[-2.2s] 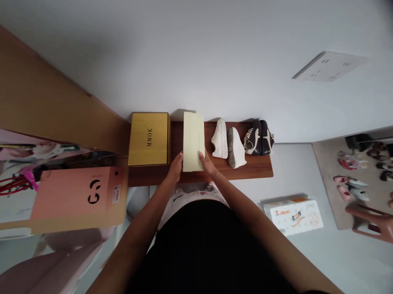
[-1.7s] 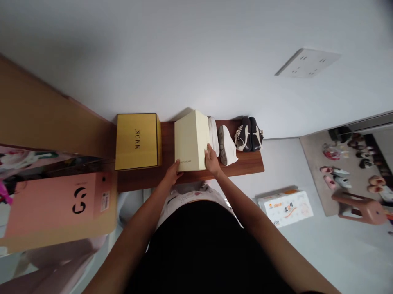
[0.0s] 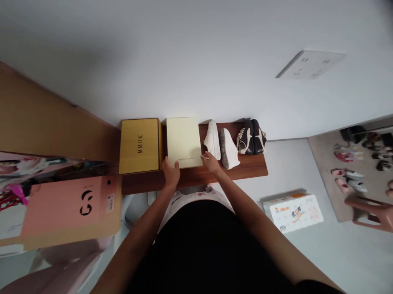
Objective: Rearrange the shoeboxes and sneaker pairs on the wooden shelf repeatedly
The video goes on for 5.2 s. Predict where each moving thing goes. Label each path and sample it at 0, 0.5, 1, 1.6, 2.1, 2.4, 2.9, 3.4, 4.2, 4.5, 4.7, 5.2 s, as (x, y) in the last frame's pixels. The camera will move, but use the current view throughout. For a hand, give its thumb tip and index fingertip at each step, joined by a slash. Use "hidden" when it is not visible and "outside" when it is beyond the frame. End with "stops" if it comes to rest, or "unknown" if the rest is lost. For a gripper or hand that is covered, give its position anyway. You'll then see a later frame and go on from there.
white sneaker: (229, 149) (228, 148) (230, 146) (228, 137) (224, 136) stops

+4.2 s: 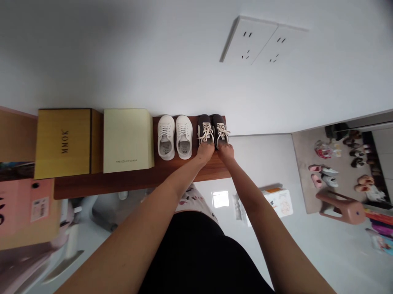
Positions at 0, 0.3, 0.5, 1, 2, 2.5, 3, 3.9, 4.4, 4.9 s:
gold MMOK shoebox: (66, 142) (66, 142) (66, 142) (66, 142) (72, 152) (81, 144) (77, 145) (73, 145) stops
cream shoebox: (127, 140) (127, 140) (127, 140) (127, 140) (131, 153) (126, 146) (131, 143) (127, 142) stops
white sneaker: (184, 136) (184, 136) (184, 136) (184, 136) (184, 136) (184, 136) (184, 136) (186, 142) (187, 145) (188, 146)
left hand: (210, 148)/(210, 148) (211, 148)/(212, 147) (188, 157)/(189, 157) (90, 186)/(92, 190) (80, 190)/(92, 187) (92, 181)/(103, 180) (86, 185)/(98, 179) (173, 156)/(174, 153) unknown
right hand: (219, 150)/(219, 149) (219, 148)/(220, 145) (210, 158)/(209, 154) (152, 185)/(154, 181) (124, 186)/(122, 185) (122, 180)/(119, 175) (128, 178)/(128, 177) unknown

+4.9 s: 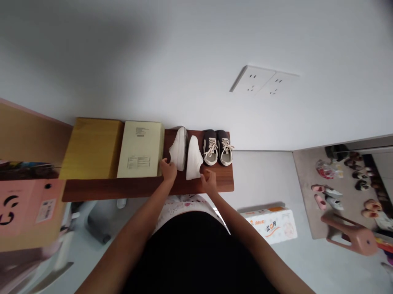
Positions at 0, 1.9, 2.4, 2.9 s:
right hand: (203, 174)/(206, 172) (196, 197)/(198, 198) (114, 196)/(120, 193) (94, 174)/(106, 168)

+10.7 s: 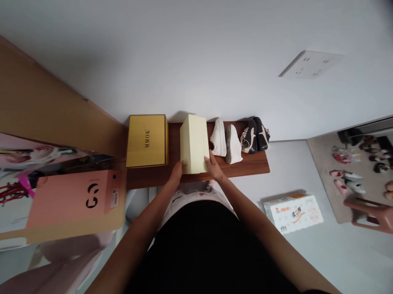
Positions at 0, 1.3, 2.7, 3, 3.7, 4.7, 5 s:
cream shoebox: (195, 144) (187, 141) (186, 138) stops
white sneaker: (233, 145) (233, 145) (233, 143) (232, 143) (233, 135) (227, 135) (227, 137)
left hand: (182, 159)/(185, 160) (178, 162)/(177, 155) (216, 158)/(210, 147) (222, 156)/(212, 147) (222, 153)/(220, 147) (221, 150)/(220, 150) (229, 150)/(229, 146)
right hand: (205, 156)/(208, 149) (198, 153)/(198, 151) (236, 159)/(240, 156) (230, 163)/(232, 160) (228, 156)/(231, 153) (225, 153)/(224, 152) (240, 149)/(240, 146)

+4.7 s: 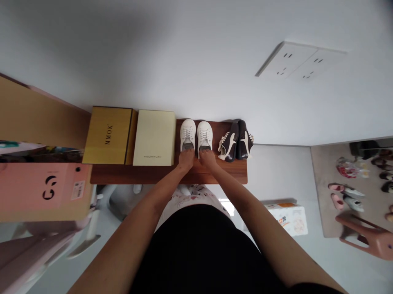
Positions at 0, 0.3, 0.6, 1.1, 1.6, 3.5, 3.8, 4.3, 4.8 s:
gold MMOK shoebox: (109, 136) (109, 136) (109, 136) (109, 136) (109, 136) (109, 139) (83, 140) (117, 139) (117, 139)
cream shoebox: (155, 137) (155, 137) (155, 137) (155, 137) (155, 137) (157, 141) (156, 147) (163, 141) (162, 140)
dark sneaker with cream laces: (230, 142) (230, 142) (229, 142) (229, 141) (227, 138) (218, 143) stops
dark sneaker with cream laces: (244, 140) (244, 140) (244, 140) (247, 140) (243, 139) (233, 143) stops
left hand: (194, 155)/(195, 154) (202, 157)/(203, 152) (225, 163)/(225, 154) (229, 161)/(229, 158) (228, 158)/(230, 155) (99, 159)/(102, 159) (95, 174)/(93, 172) (114, 175)/(126, 171) (118, 174)/(130, 169)
right hand: (199, 159)/(199, 157) (215, 157)/(217, 153) (240, 159)/(248, 153) (240, 157)/(244, 155) (238, 157)/(239, 156) (160, 157)/(163, 161) (145, 174)/(155, 174) (145, 177)/(146, 172) (152, 177)/(145, 172)

